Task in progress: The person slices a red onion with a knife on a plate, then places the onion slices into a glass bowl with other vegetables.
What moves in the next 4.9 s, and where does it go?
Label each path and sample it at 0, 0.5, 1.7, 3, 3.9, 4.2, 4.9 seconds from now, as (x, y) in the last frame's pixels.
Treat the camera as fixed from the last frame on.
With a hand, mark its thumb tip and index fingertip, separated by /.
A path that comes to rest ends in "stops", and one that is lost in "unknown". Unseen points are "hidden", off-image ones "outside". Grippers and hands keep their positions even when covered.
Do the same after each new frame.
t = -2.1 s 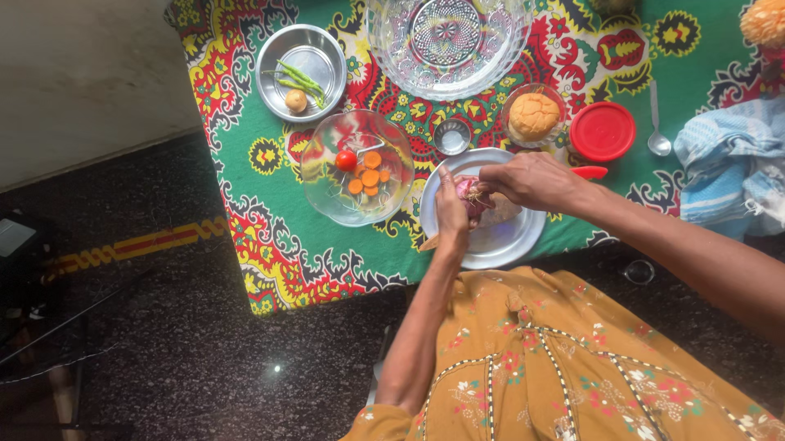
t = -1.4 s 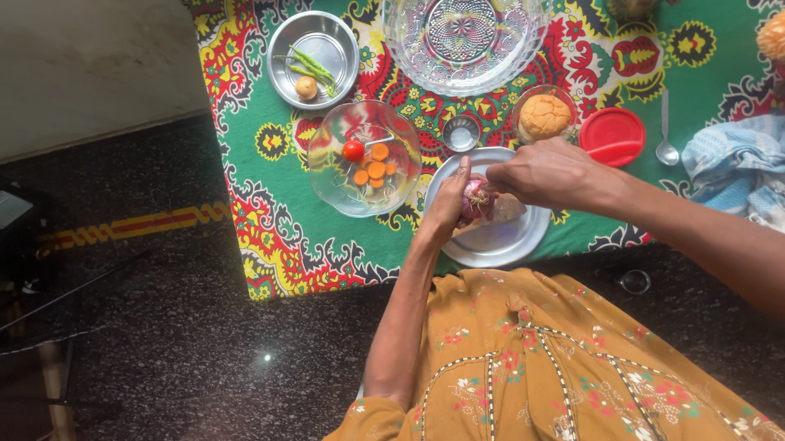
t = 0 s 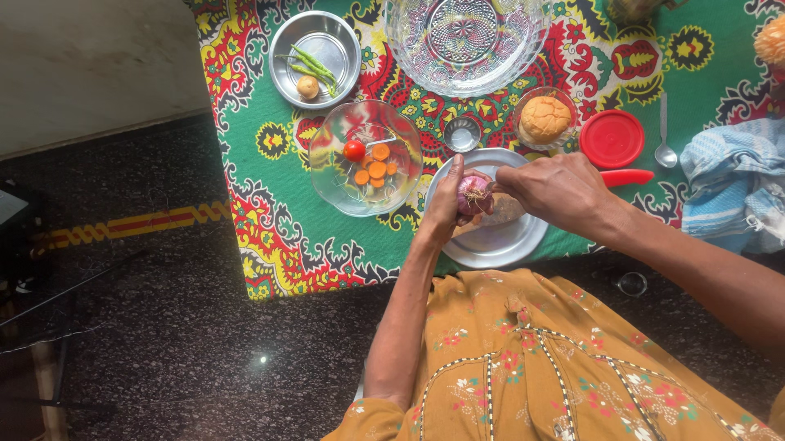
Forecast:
red onion: (473, 194) (478, 201) (483, 198) (498, 200) (500, 183) (495, 191) (502, 190)
red-handled knife: (589, 179) (587, 171) (535, 195) hidden hidden (535, 189) (556, 206)
left hand: (454, 156)/(488, 181) (465, 160)/(496, 188) (508, 219)/(485, 170) (521, 212)/(494, 177) (519, 194)/(489, 159) (512, 214)/(500, 171) (521, 206)/(493, 164)
right hand: (507, 188)/(519, 183) (515, 192)/(510, 187) (500, 192)/(513, 205) (518, 205)/(509, 189) (516, 179)/(522, 179) (521, 189)/(520, 190) (519, 184)/(537, 200)

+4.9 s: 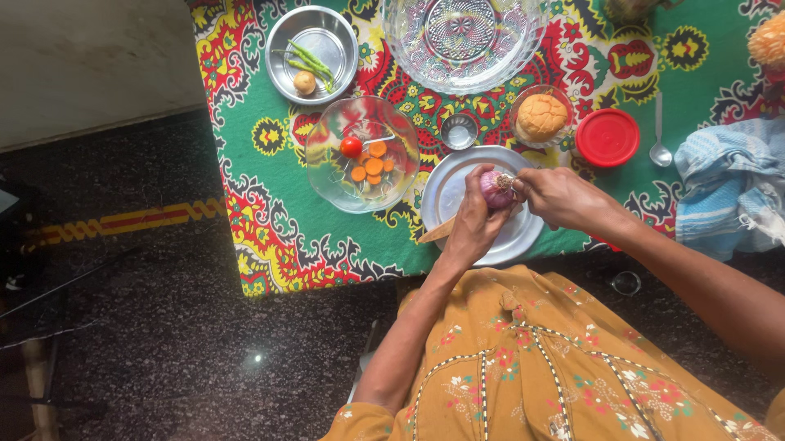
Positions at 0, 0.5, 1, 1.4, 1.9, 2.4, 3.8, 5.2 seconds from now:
red onion: (497, 190) (493, 197) (487, 205) (492, 202) (498, 210) (502, 211) (497, 184) (440, 192)
red-handled knife: (551, 206) (566, 218) (561, 230) (557, 239) (572, 234) (570, 243) (528, 179) (463, 198)
left hand: (516, 206)/(489, 164) (510, 217)/(493, 172) (508, 223)/(495, 188) (511, 212)/(486, 181) (515, 229)/(511, 190) (518, 225)/(497, 187) (512, 199)/(488, 164) (445, 196)/(433, 174)
right hand: (515, 184)/(532, 200) (512, 190)/(526, 205) (515, 205)/(521, 210) (511, 207)/(511, 205) (519, 208)/(537, 228) (515, 208)/(528, 226) (503, 202)/(508, 165) (444, 190)/(450, 189)

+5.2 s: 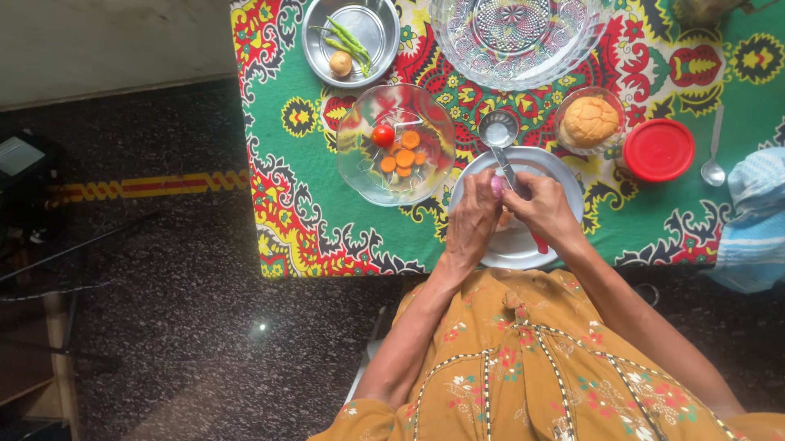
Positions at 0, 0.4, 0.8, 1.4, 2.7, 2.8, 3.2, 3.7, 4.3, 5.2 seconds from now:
red onion: (495, 187) (467, 180) (440, 173) (419, 158) (392, 124) (392, 127) (397, 141) hidden hidden (424, 196)
red-handled knife: (519, 196) (513, 184) (501, 188) (468, 168) (388, 25) (384, 13) (369, 28) (353, 37) (347, 18) (498, 128)
cut onion root end: hidden (487, 191) (478, 179) (455, 164) hidden hidden hidden (388, 18) stops
small round yellow potato: (340, 64) (340, 64) (340, 64) (340, 64) (340, 64) (340, 64) (340, 64) (348, 63) (352, 71) (389, 160)
bunch of green chilies: (348, 45) (348, 45) (348, 45) (348, 45) (348, 45) (348, 45) (348, 45) (373, 67) (377, 57) (418, 145)
left hand: (500, 192)/(492, 169) (492, 207)/(471, 163) (473, 195)/(449, 155) (414, 158)/(427, 144) (405, 133)/(412, 131) (404, 141)/(412, 135) (429, 149)/(424, 154) (352, 71)/(331, 69) (364, 75)/(343, 77) (440, 176)/(439, 187)
right hand: (501, 186)/(504, 185) (498, 189)/(490, 183) (491, 174)/(483, 173) (450, 170)/(452, 162) (393, 49)/(400, 36) (391, 32)/(390, 18) (376, 50)/(376, 30) (363, 57)/(368, 44) (360, 44)/(366, 32) (484, 130)/(496, 114)

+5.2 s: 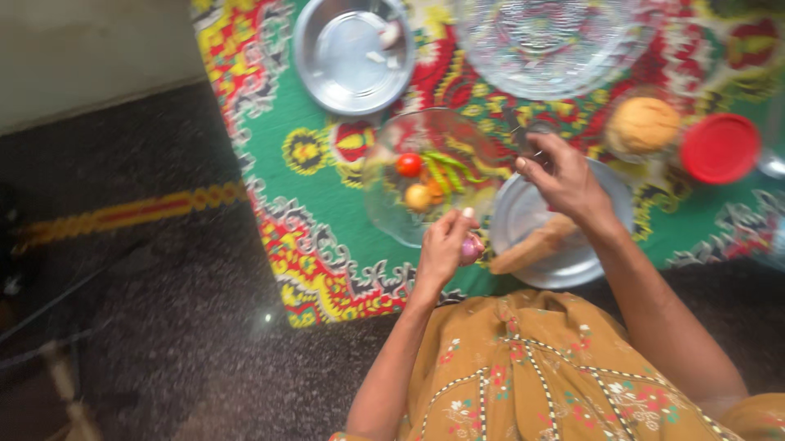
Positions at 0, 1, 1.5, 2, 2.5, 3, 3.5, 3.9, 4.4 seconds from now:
red onion: (470, 247) (541, 219) (540, 212) (532, 249) stops
red-handled knife: (540, 165) (630, 264) stops
cut onion root end: (389, 34) (389, 34) (389, 34) (389, 34) (389, 34) (389, 34) (406, 97) (468, 178) (466, 191)
shallow steel bowl: (355, 51) (355, 51) (355, 51) (355, 51) (355, 51) (379, 53) (364, 111) (430, 192) (431, 201)
lidded steel jug: outside outside outside outside (607, 136) (573, 208) (570, 223) (523, 238) (536, 229)
left hand: (474, 213)/(470, 219) (522, 211)/(510, 198) (525, 203)/(513, 189) (502, 219)/(493, 200) (345, 180)/(336, 171) (366, 96)/(353, 104) (352, 168)/(338, 164) (417, 229)/(405, 230) (416, 239)/(407, 239)
right hand: (520, 162)/(530, 142) outside outside outside (667, 136)/(661, 137) (616, 237)/(609, 230) (613, 250)/(607, 237) (546, 263)/(547, 234) (551, 254)/(564, 217)

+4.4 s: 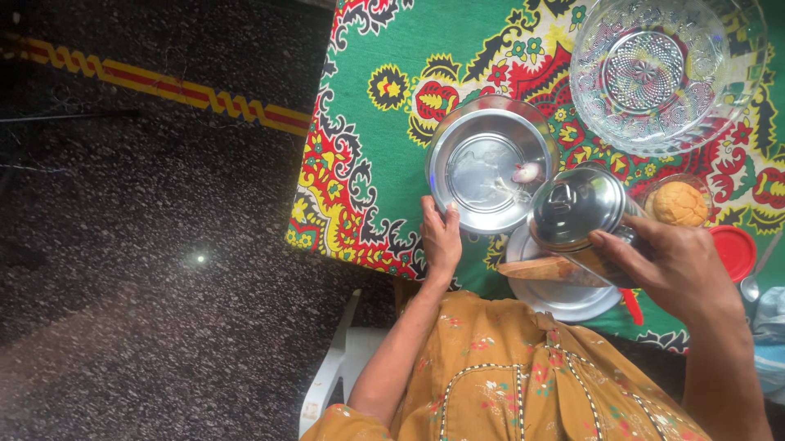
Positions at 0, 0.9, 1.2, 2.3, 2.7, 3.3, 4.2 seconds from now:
cut onion root end: (526, 173) (525, 180) (517, 176) (417, 170) (427, 147) stops
shallow steel bowl: (492, 169) (492, 177) (482, 175) (387, 187) (398, 160) stops
lidded steel jug: (589, 220) (601, 233) (602, 230) (607, 206) (614, 210) (594, 211) outside
left hand: (454, 205)/(443, 203) (448, 210)/(437, 203) (437, 209)/(426, 205) (347, 226)/(343, 227) (320, 225)/(304, 222) (406, 205)/(403, 196) (548, 231)/(554, 219)
right hand: (600, 242)/(616, 218) (610, 254)/(623, 235) (609, 251)/(623, 240) (574, 212)/(598, 218) (583, 214)/(603, 219) (607, 241)/(604, 222) outside

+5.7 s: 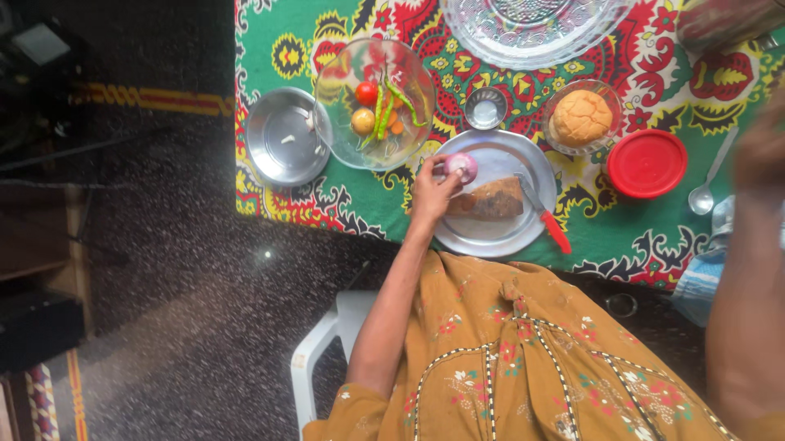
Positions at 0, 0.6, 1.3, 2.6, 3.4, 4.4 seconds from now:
red onion: (460, 169) (446, 183) (405, 171) (330, 201) (347, 200) (384, 241)
red-handled knife: (543, 214) (548, 211) (440, 169) (454, 198) (478, 165) (509, 201)
cut onion root end: (312, 120) (312, 120) (312, 120) (312, 120) (337, 124) (408, 161)
shallow steel bowl: (287, 136) (287, 136) (287, 136) (287, 136) (311, 141) (375, 166)
small round yellow potato: (363, 120) (363, 120) (363, 120) (363, 120) (414, 103) (433, 72)
bunch of green chilies: (389, 108) (389, 108) (389, 108) (389, 108) (439, 95) (462, 54)
glass bowl of vegetables: (374, 104) (374, 104) (374, 104) (388, 96) (439, 81) (456, 54)
left hand: (460, 172)/(449, 156) (427, 167)/(459, 161) (392, 143)/(419, 154) (317, 182)/(322, 178) (338, 179)/(334, 183) (382, 213)/(386, 222)

